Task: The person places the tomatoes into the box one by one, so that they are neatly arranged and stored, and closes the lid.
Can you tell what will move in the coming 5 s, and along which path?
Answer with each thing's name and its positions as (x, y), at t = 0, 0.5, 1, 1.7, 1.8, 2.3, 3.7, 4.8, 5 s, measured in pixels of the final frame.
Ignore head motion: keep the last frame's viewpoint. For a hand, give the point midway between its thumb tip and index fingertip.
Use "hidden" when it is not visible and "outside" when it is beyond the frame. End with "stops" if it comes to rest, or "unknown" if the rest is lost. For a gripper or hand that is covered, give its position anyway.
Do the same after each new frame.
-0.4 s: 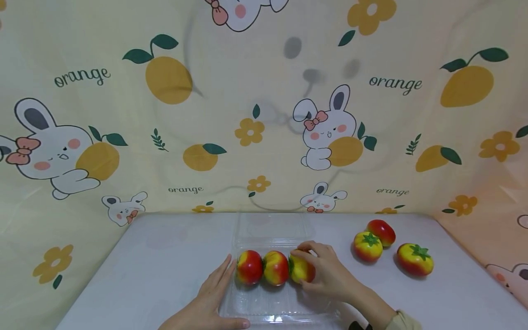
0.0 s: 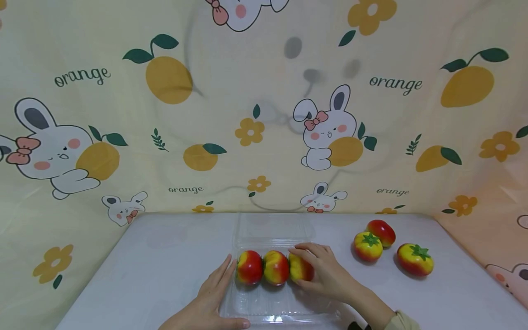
right hand: (296, 267) (302, 265) (312, 258) (332, 250) (336, 248) (351, 241) (369, 240) (366, 243) (363, 243)

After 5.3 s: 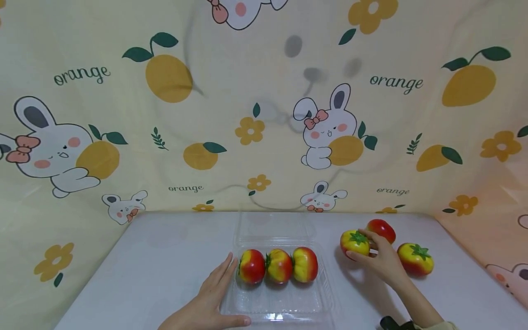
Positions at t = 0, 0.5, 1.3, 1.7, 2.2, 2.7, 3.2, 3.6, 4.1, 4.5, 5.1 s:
red and yellow tomato: (356, 245) (348, 244) (332, 243) (324, 245) (312, 249) (303, 252) (295, 259) (285, 266) (272, 278) (266, 285) (259, 289)
right hand: (358, 240) (351, 239) (336, 237) (330, 239) (318, 244) (308, 248) (298, 253) (289, 260) (277, 274) (270, 280) (263, 281)

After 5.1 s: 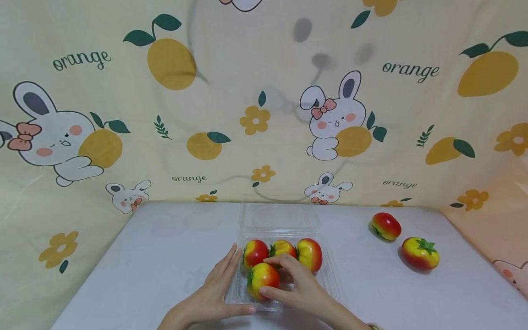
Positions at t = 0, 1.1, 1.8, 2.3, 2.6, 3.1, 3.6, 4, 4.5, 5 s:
right hand: (267, 274) (264, 277) (272, 273) (288, 267) (298, 263) (319, 252) (333, 249) (347, 243) (361, 238) (377, 238)

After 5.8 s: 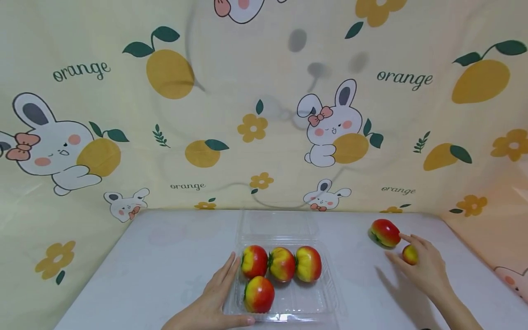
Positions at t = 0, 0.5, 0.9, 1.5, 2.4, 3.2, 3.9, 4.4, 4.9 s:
red and yellow tomato: (415, 257) (415, 257) (420, 260) (415, 258) (398, 252) (379, 246) (367, 246) (363, 245) (353, 249)
right hand: (397, 243) (419, 243) (427, 251) (423, 253) (407, 248) (386, 244) (374, 242) (371, 243) (362, 245)

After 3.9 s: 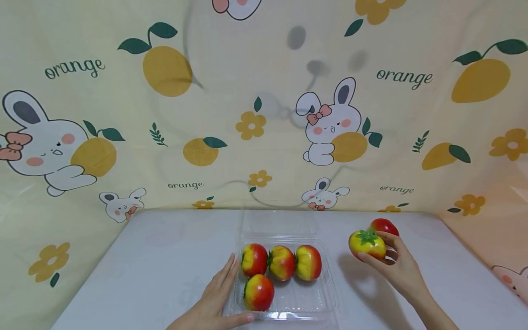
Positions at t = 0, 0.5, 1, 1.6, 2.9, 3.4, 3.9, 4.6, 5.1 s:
red and yellow tomato: (367, 246) (362, 245) (354, 249) (344, 253) (319, 264) (312, 274) (304, 284) (295, 289) (290, 292)
right hand: (373, 242) (370, 242) (361, 244) (351, 244) (326, 259) (317, 267) (308, 276) (297, 281) (295, 286)

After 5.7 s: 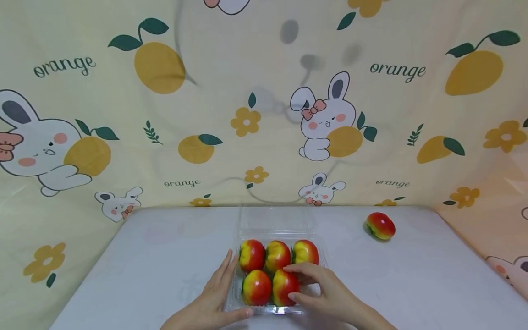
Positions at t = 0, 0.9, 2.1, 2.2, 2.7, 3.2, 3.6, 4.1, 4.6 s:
right hand: (291, 282) (312, 266) (343, 242) (344, 241) (356, 237) (367, 234) (375, 233) (381, 229) (385, 227)

